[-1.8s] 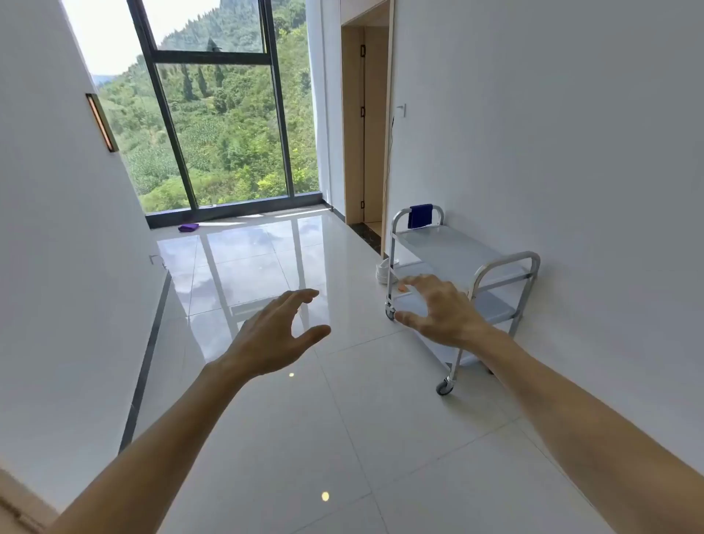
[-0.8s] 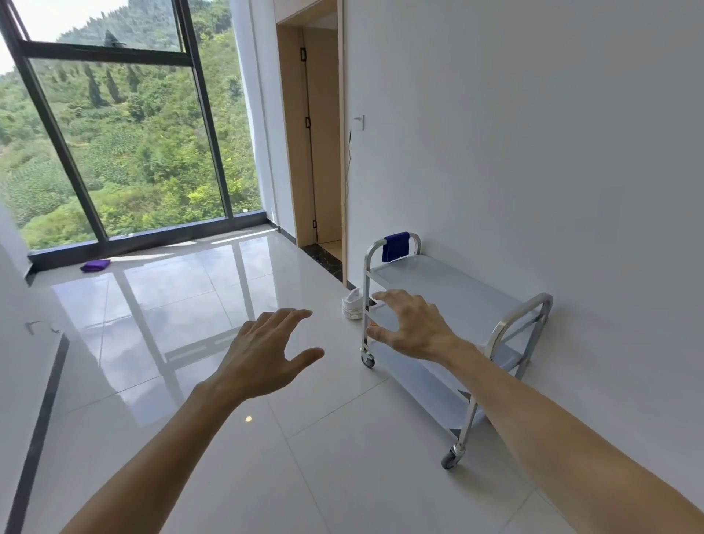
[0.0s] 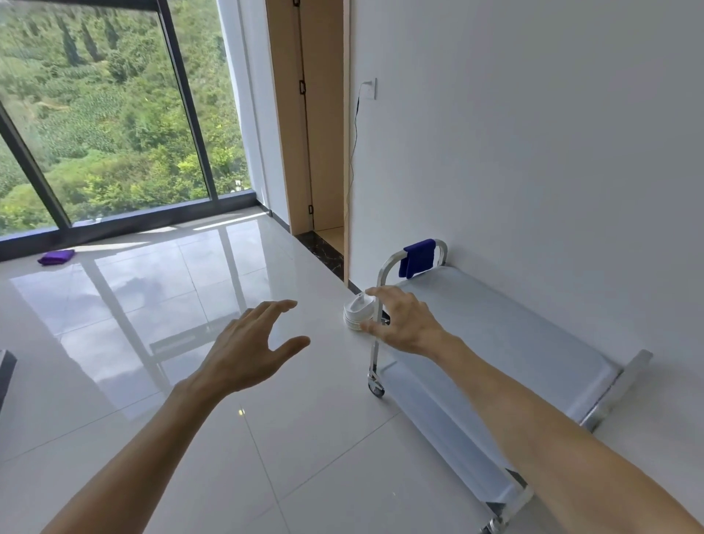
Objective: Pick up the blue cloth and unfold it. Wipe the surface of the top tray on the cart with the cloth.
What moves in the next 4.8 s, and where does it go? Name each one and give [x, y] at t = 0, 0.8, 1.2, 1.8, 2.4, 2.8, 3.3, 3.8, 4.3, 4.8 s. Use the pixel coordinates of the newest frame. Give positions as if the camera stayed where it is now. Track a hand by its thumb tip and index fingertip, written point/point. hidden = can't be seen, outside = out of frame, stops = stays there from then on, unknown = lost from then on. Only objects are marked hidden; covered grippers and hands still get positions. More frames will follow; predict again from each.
blue cloth: [418, 259] [418, 259] [418, 259] [418, 259] [418, 259] [419, 256] [419, 247] [442, 257] [442, 290] [442, 294]
left hand: [307, 338]/[295, 301] [350, 234]/[352, 224] [376, 224]/[377, 217] [399, 233]/[399, 232] [408, 241]/[407, 242] [412, 245]/[410, 247] [409, 236]/[412, 235] [435, 235]/[441, 237] [440, 258]/[444, 260] [433, 253]/[438, 253]
right hand: [361, 321]/[368, 290] [389, 243]/[398, 232] [415, 229]/[423, 222] [429, 233]/[433, 233] [434, 235]/[428, 230] [429, 238]/[423, 238] [436, 234]/[434, 237] [462, 248]/[457, 248] [470, 287]/[468, 288] [434, 292]/[445, 292]

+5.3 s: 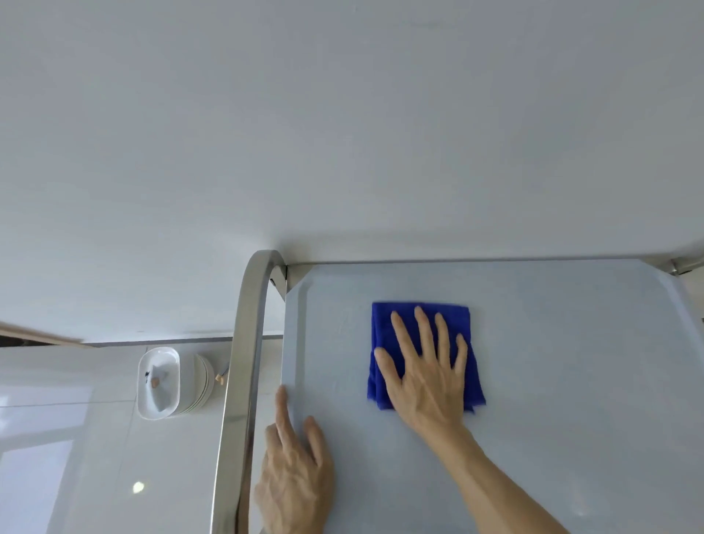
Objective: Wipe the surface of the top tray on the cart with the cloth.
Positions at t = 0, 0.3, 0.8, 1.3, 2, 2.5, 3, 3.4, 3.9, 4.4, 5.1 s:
blue cloth: [424, 355] [397, 310] [392, 313] [367, 354] [409, 323] [424, 320] [424, 320] [415, 309] [407, 461] [368, 397] [434, 498]
left hand: [309, 419]/[278, 383] [309, 419]/[280, 387] [313, 418]/[278, 385] [303, 418]/[273, 384] [302, 419]/[273, 386] [300, 422]/[273, 389] [306, 421]/[281, 390] [470, 304]/[460, 269] [470, 464]/[448, 411] [425, 406]/[405, 360] [505, 513]/[469, 445]
right hand: [384, 350]/[400, 321] [355, 321]/[368, 283] [358, 330]/[360, 292] [340, 379]/[327, 340] [377, 339]/[379, 304] [509, 388]/[518, 354] [507, 395]/[517, 357] [508, 396]/[519, 356] [508, 389]/[518, 350] [510, 385]/[519, 345] [511, 382]/[520, 342]

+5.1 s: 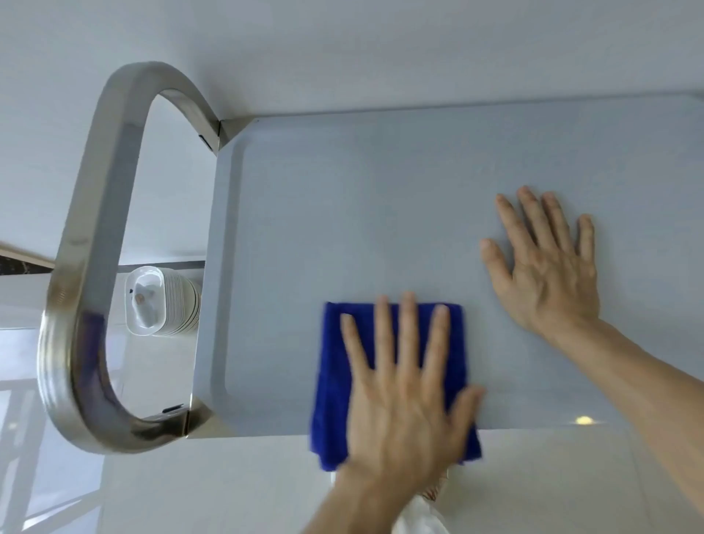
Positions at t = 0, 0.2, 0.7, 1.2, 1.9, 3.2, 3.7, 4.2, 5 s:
blue cloth: [394, 381] [461, 385] [472, 382] [475, 362] [475, 347] [488, 159] [493, 163] [482, 168] [546, 186]
left hand: [470, 386]/[433, 315] [541, 398]/[494, 319] [504, 396]/[479, 327] [527, 364]/[480, 298] [565, 332]/[508, 281] [541, 147]/[520, 94] [404, 199]/[393, 168] stops
right hand: [493, 243]/[509, 199] [493, 240]/[509, 197] [499, 245]/[500, 203] [586, 250]/[582, 207] [586, 246]/[581, 204] [582, 248]/[584, 202] [583, 248]/[580, 204] [433, 146]/[435, 106] [498, 165]/[507, 130]

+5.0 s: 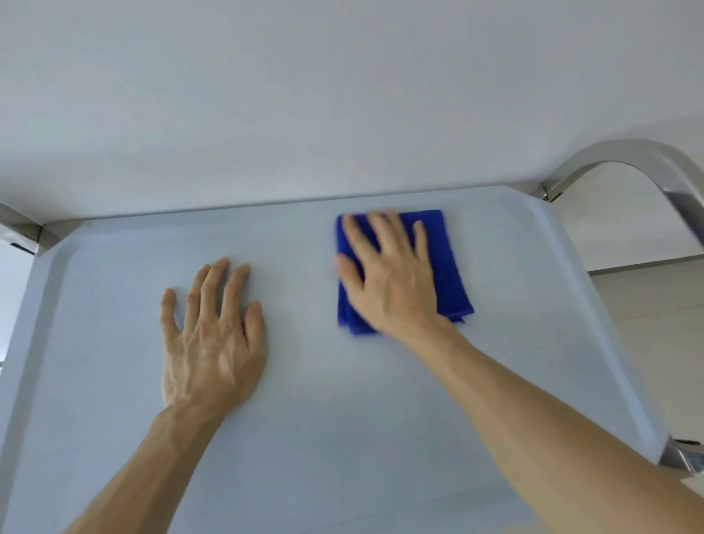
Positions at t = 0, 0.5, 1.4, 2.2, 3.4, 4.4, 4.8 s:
blue cloth: [401, 271] [467, 285] [414, 424] [545, 455] [529, 244] [564, 368] [620, 365]
left hand: [248, 305]/[238, 269] [250, 305]/[239, 269] [247, 306]/[239, 271] [438, 324]/[435, 287] [435, 327]/[425, 293] [436, 326]/[427, 292] [446, 323]/[430, 294]
right hand: [346, 260]/[356, 223] [413, 265]/[425, 230] [347, 425]/[349, 365] [498, 451]/[500, 395] [499, 216]/[509, 193] [527, 341]/[518, 313] [675, 315]/[662, 286]

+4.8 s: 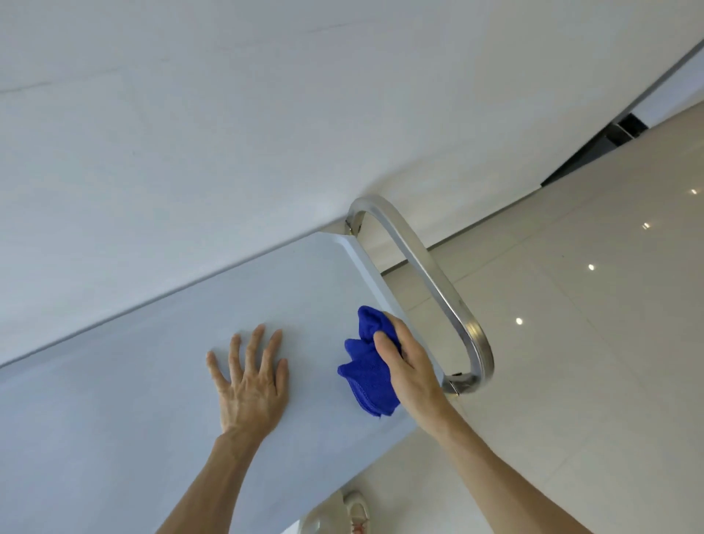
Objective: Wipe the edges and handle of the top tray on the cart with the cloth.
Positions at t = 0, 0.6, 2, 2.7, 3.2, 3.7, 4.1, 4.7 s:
blue cloth: [371, 363] [446, 301] [441, 280] [448, 296] [377, 223] [413, 255] [387, 357] outside
left hand: [281, 364]/[274, 340] [367, 255]/[376, 229] [373, 378]/[352, 315] [373, 377]/[352, 315] [369, 373]/[351, 313] [358, 349]/[343, 316] [279, 407]/[286, 384] outside
right hand: [377, 332]/[365, 318] [439, 303]/[457, 267] [425, 298]/[442, 241] [429, 311]/[445, 261] [365, 214]/[361, 199] [420, 267]/[394, 241] [390, 349]/[353, 309] outside

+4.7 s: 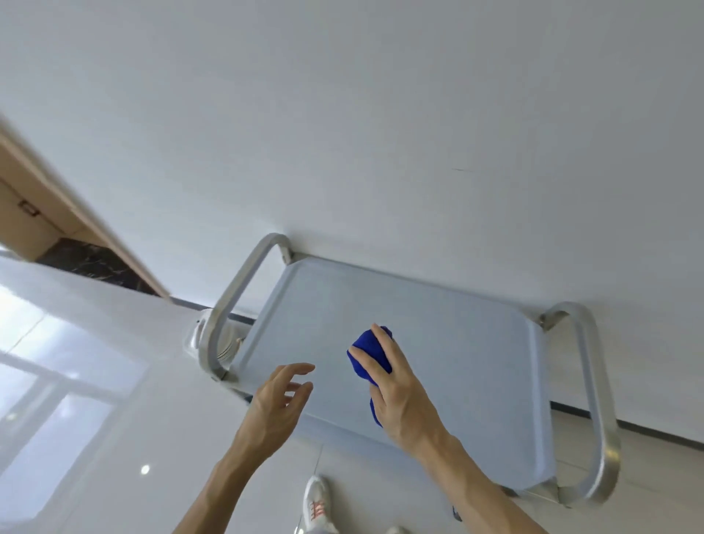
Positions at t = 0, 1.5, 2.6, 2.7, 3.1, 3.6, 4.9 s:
blue cloth: [373, 361] [237, 275] [246, 279] [246, 280] [252, 262] [220, 317] [211, 371]
left hand: [306, 383]/[315, 369] [238, 284]/[232, 257] [239, 306]/[251, 273] [239, 308]/[251, 275] [246, 284]/[256, 256] [221, 333]/[225, 306] [217, 373]/[188, 354]
right hand: [375, 380]/[354, 347] [264, 290]/[264, 272] [290, 376]/[294, 331] [290, 375]/[295, 330] [290, 375]/[293, 331] [291, 375]/[295, 332] [277, 391]/[290, 354]

